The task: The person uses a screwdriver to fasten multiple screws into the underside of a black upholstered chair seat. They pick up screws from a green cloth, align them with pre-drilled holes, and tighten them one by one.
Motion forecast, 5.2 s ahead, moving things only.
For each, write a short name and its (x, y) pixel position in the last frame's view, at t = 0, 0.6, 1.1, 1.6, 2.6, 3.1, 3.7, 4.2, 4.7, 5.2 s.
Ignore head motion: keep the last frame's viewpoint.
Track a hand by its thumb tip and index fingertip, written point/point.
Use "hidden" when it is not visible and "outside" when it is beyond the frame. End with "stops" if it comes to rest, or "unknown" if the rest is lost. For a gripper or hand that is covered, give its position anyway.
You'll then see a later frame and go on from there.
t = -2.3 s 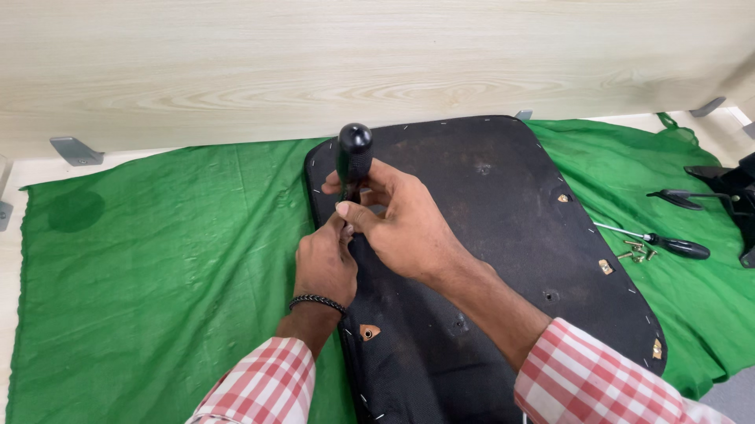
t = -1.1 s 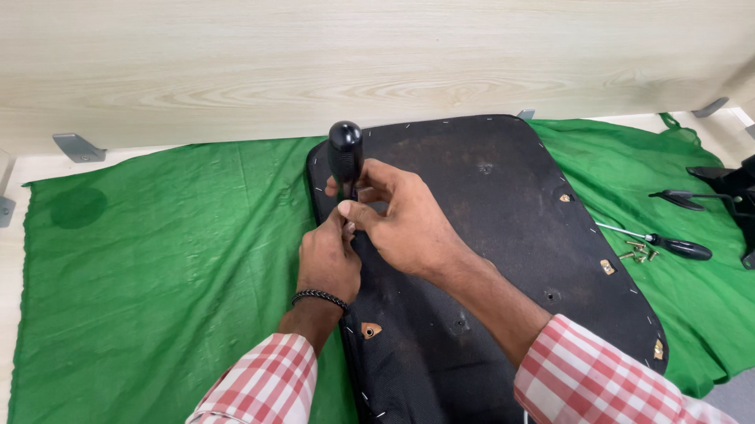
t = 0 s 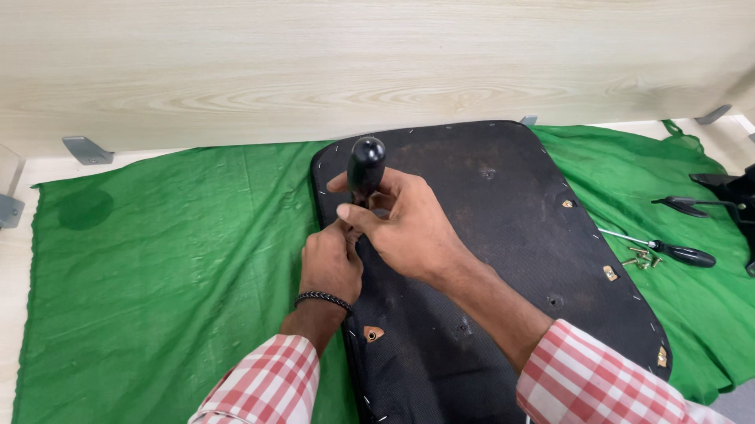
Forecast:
right hand: (344, 213)/(338, 194) (344, 217)/(356, 203) (348, 216)/(357, 201) (345, 212)/(340, 193) (347, 210)/(341, 200) (338, 225)/(350, 201) (345, 217)/(351, 204) (351, 212)/(345, 193) (343, 218)/(348, 202) (343, 216)/(360, 203)

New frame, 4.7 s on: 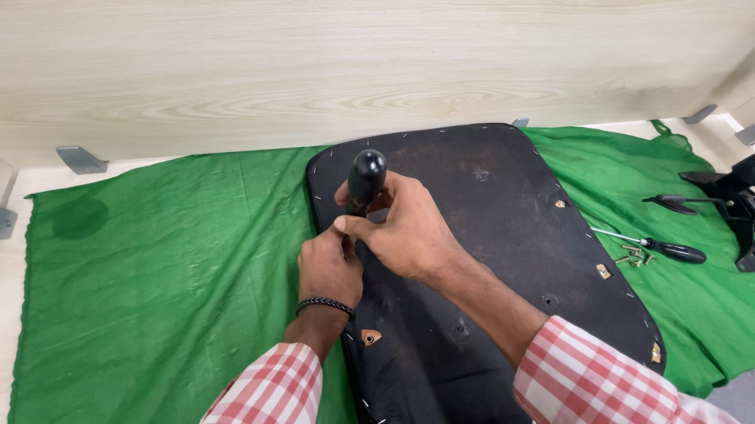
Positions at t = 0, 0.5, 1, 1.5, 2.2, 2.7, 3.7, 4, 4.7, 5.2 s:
left hand: (348, 238)/(354, 236) (349, 229)/(354, 227) (348, 235)/(353, 225) (348, 235)/(354, 225) (340, 235)/(356, 215) (344, 234)/(357, 215) (360, 232)/(356, 223) stops
right hand: (340, 224)/(345, 208) (340, 222)/(357, 209) (340, 220)/(342, 204) (342, 216)/(334, 197) (348, 219)/(344, 189) (346, 215)/(338, 185) (344, 214)/(364, 207) (344, 215)/(338, 194) (348, 223)/(348, 208) (343, 225)/(360, 208)

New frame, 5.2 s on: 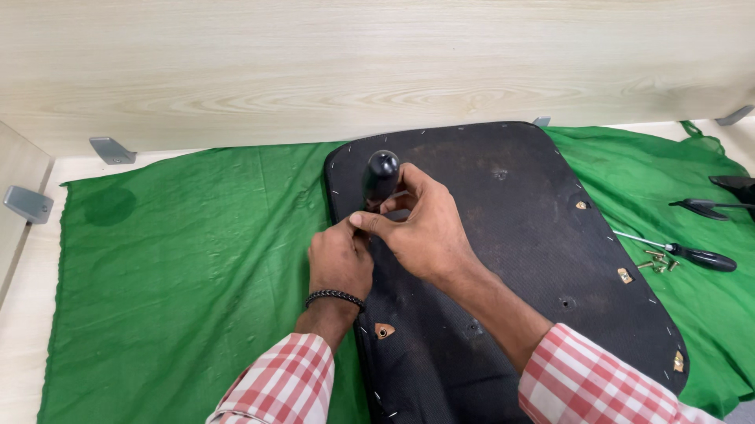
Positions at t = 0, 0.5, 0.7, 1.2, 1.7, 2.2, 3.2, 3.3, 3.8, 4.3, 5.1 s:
left hand: (358, 227)/(368, 223) (368, 234)/(371, 231) (364, 238)/(371, 228) (366, 230)/(368, 236) (366, 227)/(371, 228) (375, 221)/(373, 214) (367, 224)/(376, 207) (373, 225)/(375, 220) (371, 228)/(374, 220) (364, 231)/(376, 219) (378, 231)/(370, 236)
right hand: (358, 221)/(376, 204) (360, 225)/(381, 215) (359, 220)/(360, 192) (355, 222)/(374, 215) (350, 222)/(373, 208) (358, 213)/(371, 197) (361, 217)/(359, 194) (365, 220)/(371, 203) (360, 219)/(366, 204) (365, 218)/(361, 197) (355, 222)/(370, 206)

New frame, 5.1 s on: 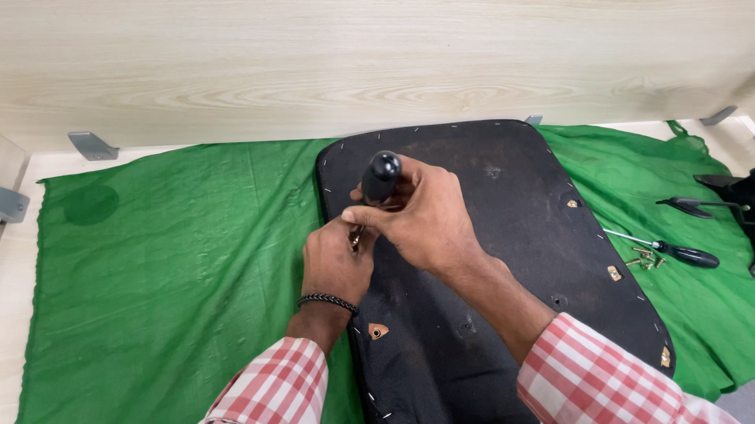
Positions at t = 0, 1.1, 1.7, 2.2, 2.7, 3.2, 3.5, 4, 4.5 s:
black-handled screwdriver: (374, 198) (384, 204) (375, 205) (380, 204) (376, 218) (379, 216) (387, 225) (386, 224) (376, 226)
left hand: (372, 227)/(365, 233) (362, 225)/(370, 223) (371, 221)/(364, 223) (363, 228)/(367, 222) (371, 228)/(367, 233) (368, 225)/(367, 232) (371, 231)/(369, 232) (371, 228)/(367, 223) (367, 231)/(363, 216)
right hand: (350, 218)/(365, 202) (363, 217)/(383, 135) (378, 221)/(393, 194) (373, 231)/(415, 204) (380, 232)/(402, 199) (372, 216)/(412, 201) (392, 246)/(402, 197) (396, 242)/(406, 216) (384, 239)/(406, 222)

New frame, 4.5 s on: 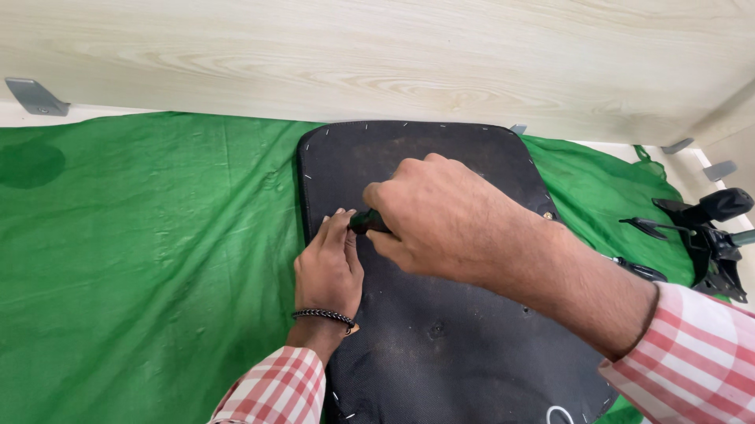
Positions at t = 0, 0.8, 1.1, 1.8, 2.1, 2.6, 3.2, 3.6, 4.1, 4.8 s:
black-handled screwdriver: (368, 220) (356, 225) (355, 229) (363, 219) (378, 228) (471, 276) (566, 279) (590, 276) (599, 287) (607, 268)
left hand: (352, 225)/(349, 210) (347, 230)/(350, 219) (346, 234)/(348, 216) (345, 229)/(345, 214) (343, 234)/(351, 213) (348, 259)/(330, 227) (469, 256)/(440, 229) (599, 290)/(589, 268) (586, 280)/(581, 272) (609, 253)/(606, 247)
right hand: (376, 235)/(398, 219) (396, 241)/(408, 233) (381, 230)/(401, 228) (374, 217)/(418, 228) (371, 231)/(414, 232) (489, 298)/(490, 289) (584, 301)/(595, 287) (599, 298)/(608, 297) (597, 296)/(609, 294) (614, 284)/(614, 286)

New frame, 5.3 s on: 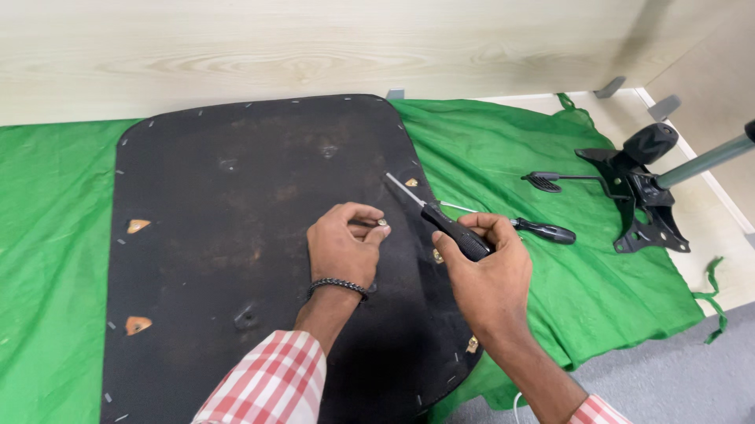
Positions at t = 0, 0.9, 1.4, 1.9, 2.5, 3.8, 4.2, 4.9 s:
black-handled screwdriver: (434, 216) (207, 315) (170, 321) (146, 335) (145, 338) (138, 343) (156, 335) (141, 342)
small brass screw: (382, 223) (170, 306) (175, 311) (173, 313) (175, 310) (174, 320) (180, 316) (182, 309)
left hand: (385, 228)/(380, 218) (175, 314)/(166, 297) (181, 316)/(172, 302) (177, 317)/(170, 304) (181, 318)/(177, 299) (180, 339)/(171, 315) (184, 322)/(178, 313) (176, 309)/(173, 299)
right hand: (440, 238)/(462, 228) (217, 318)/(231, 296) (182, 330)/(194, 296) (153, 345)/(167, 305) (153, 345)/(168, 305) (146, 350)/(159, 309) (167, 341)/(182, 304) (153, 349)/(164, 309)

